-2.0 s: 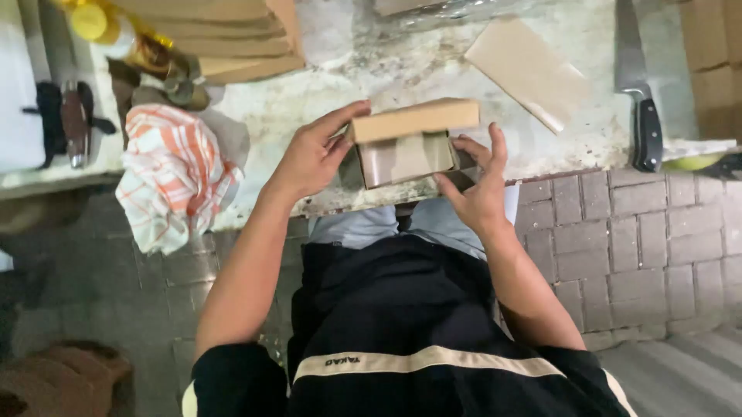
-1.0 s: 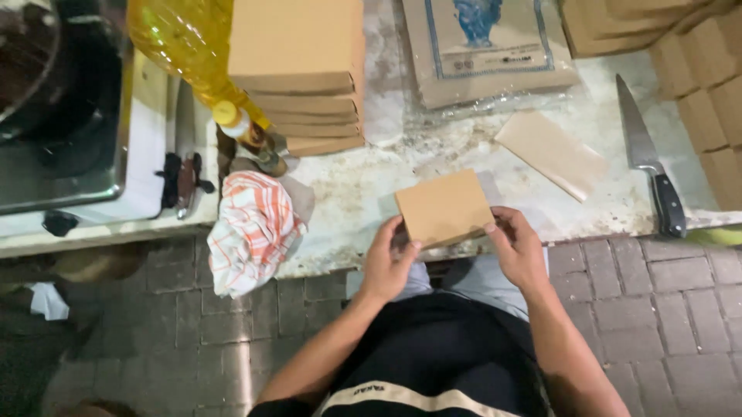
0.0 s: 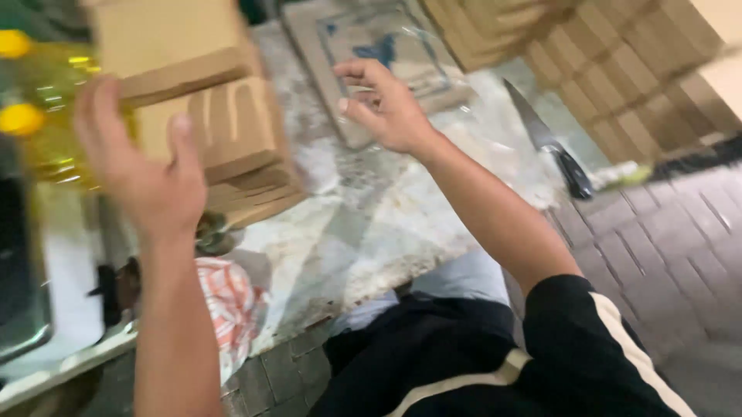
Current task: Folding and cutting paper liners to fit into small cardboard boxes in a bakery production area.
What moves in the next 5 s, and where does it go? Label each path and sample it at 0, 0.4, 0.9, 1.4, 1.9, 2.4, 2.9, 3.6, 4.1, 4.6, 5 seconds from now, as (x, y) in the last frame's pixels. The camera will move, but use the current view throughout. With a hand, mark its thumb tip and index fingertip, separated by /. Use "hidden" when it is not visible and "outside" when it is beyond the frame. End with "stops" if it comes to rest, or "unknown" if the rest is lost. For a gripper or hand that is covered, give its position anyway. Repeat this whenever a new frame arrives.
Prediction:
small brown cardboard box: hidden outside outside (465, 220) (395, 221) (388, 224) (392, 226) (387, 217) stops
small paper liner: (472, 155) (472, 155) (472, 155) (472, 155) (472, 155) (464, 154) (458, 155) (482, 165) (543, 143) (411, 243) (411, 252)
left hand: (174, 115)/(114, 80) (457, 265)/(458, 245) (484, 265)/(487, 247) (473, 277)/(440, 214) (340, 185)/(357, 189) (312, 189)/(327, 192) (392, 241)/(368, 226) (478, 194)/(475, 171) (462, 194)/(463, 172) (383, 253)/(365, 230) (378, 257)/(359, 239)
right hand: (344, 103)/(340, 72) (690, 106)/outside (726, 130)/outside (452, 272)/(486, 229) (404, 292)/(438, 245) (482, 190)/(488, 170) (475, 190)/(489, 172) (508, 188)/(518, 186) (535, 168)/(542, 172) (432, 245)/(417, 246) (441, 285)/(440, 261)

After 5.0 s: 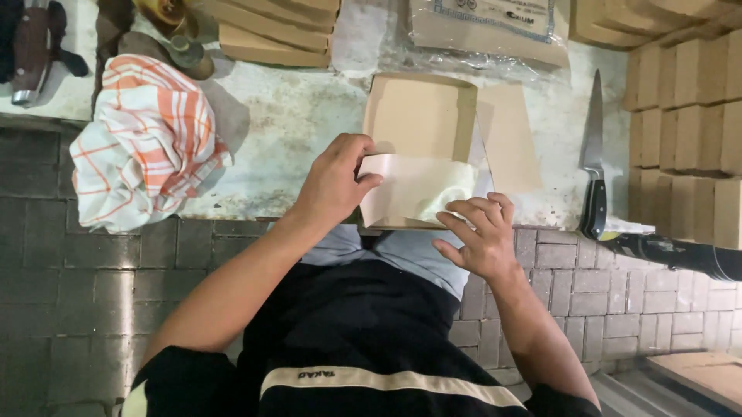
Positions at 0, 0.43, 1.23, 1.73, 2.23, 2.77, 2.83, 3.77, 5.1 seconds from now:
small brown cardboard box: (417, 145) (424, 154) (402, 151) (397, 151) (408, 183) (408, 184) (410, 181) (338, 55) hidden
small paper liner: (415, 191) (420, 198) (398, 192) (408, 191) hidden hidden hidden hidden hidden
left hand: (377, 178)/(369, 147) (388, 187)/(372, 104) (363, 236)/(361, 216) (357, 121)/(332, 88) (357, 188)/(391, 185) (376, 223)/(399, 203) (381, 229)/(404, 211) (326, 166)/(213, 44) unknown
right hand: (429, 240)/(439, 216) (437, 242)/(447, 226) (428, 227)/(441, 214) (420, 244)/(483, 187) (429, 223)/(492, 188) (448, 226)/(460, 203) (449, 223)/(458, 202) (461, 105)/(466, 47) (694, 229)/outside

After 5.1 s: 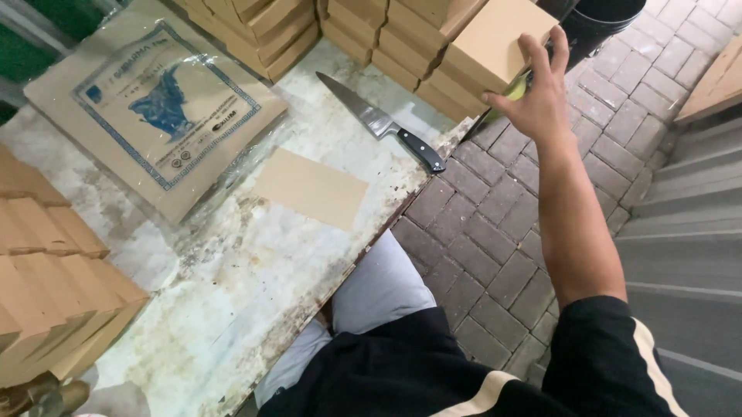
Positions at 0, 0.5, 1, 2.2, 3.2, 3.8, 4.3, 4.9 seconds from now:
small brown cardboard box: (501, 44) (506, 65) (303, 256) (265, 258) (253, 253) stops
small paper liner: (311, 188) (311, 188) (311, 188) (311, 188) (402, 220) (350, 307) (294, 263) (288, 275)
right hand: (485, 99)/(520, 41) (487, 132)/(542, 77) (328, 301)/(333, 247) (326, 317)/(321, 297) (435, 221)/(435, 219) (378, 269)/(357, 241) (322, 234)/(310, 197) (318, 242)/(308, 235)

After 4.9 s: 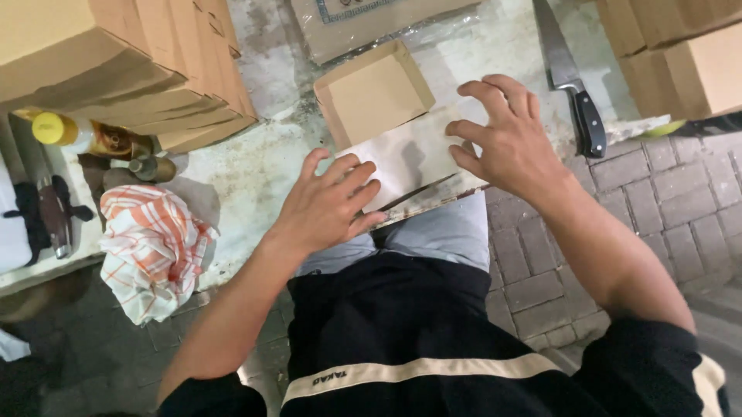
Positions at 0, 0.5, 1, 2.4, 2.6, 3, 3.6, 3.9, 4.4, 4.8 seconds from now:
small brown cardboard box: (383, 116) (388, 125) (390, 119) (401, 159) (400, 160) (403, 160) (421, 87) outside outside outside
small paper liner: (412, 156) (375, 164) (377, 169) hidden hidden hidden hidden hidden hidden hidden
left hand: (382, 209)/(370, 185) (381, 227)/(371, 201) (390, 228)/(371, 200) (361, 206)/(380, 180) (374, 218)/(376, 180) (355, 215)/(321, 160) (270, 205)/(260, 164) (300, 188)/(271, 164) (276, 182)/(258, 162) (279, 183)/(255, 167)
right hand: (455, 142)/(454, 128) (445, 162)/(435, 142) (435, 171)/(437, 147) (446, 182)/(479, 136) (455, 189)/(488, 145) (448, 159)/(453, 144) (448, 57)/(436, 21) outside outside outside

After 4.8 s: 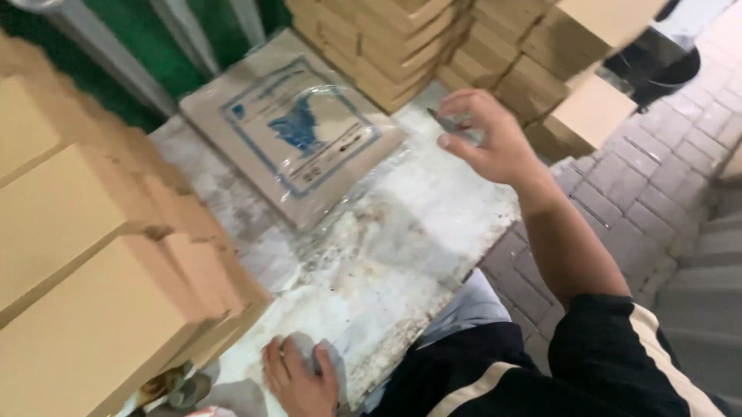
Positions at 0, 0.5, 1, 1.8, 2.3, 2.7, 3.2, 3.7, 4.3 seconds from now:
small brown cardboard box: (597, 23) (597, 23) (580, 47) (438, 248) (471, 186) (628, 93) (637, 98) (604, 100) (604, 100)
left hand: (318, 345)/(290, 340) (318, 339)/(292, 336) (382, 315)/(362, 297) (455, 306)/(412, 270) (407, 251)/(388, 229) (341, 222)/(353, 204) (313, 209)/(317, 200) (323, 202)/(319, 199) (392, 259)/(388, 261)
right hand: (441, 136)/(441, 116) (589, 62)/outside (558, 59)/(614, 15) (429, 299)/(463, 246) (467, 226)/(507, 195) (604, 137)/(666, 123) (644, 138)/(684, 113) (643, 162)/(712, 134) (525, 254)/(528, 241)

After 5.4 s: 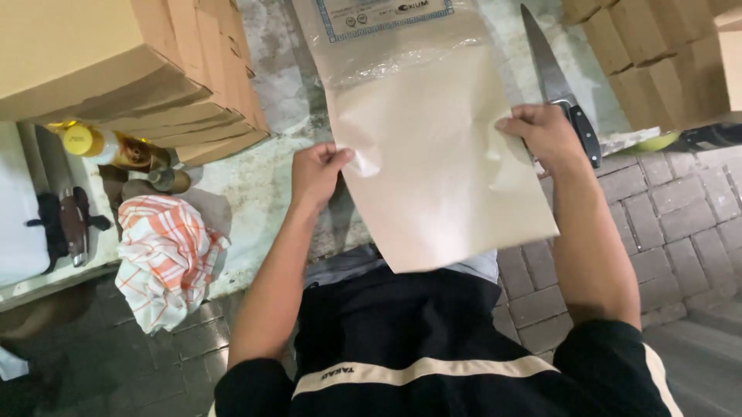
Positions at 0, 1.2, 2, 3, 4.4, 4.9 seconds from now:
large brown paper sheet: (438, 162) (419, 184) (417, 144) (407, 145) stops
left hand: (353, 153)/(351, 154) (341, 212)/(348, 208) (347, 206)/(347, 216) stops
right hand: (505, 127)/(503, 125) (496, 205)/(495, 196) (504, 153)/(513, 144) (455, 148)/(476, 127) (331, 172)/(330, 126) (332, 171)/(325, 128)

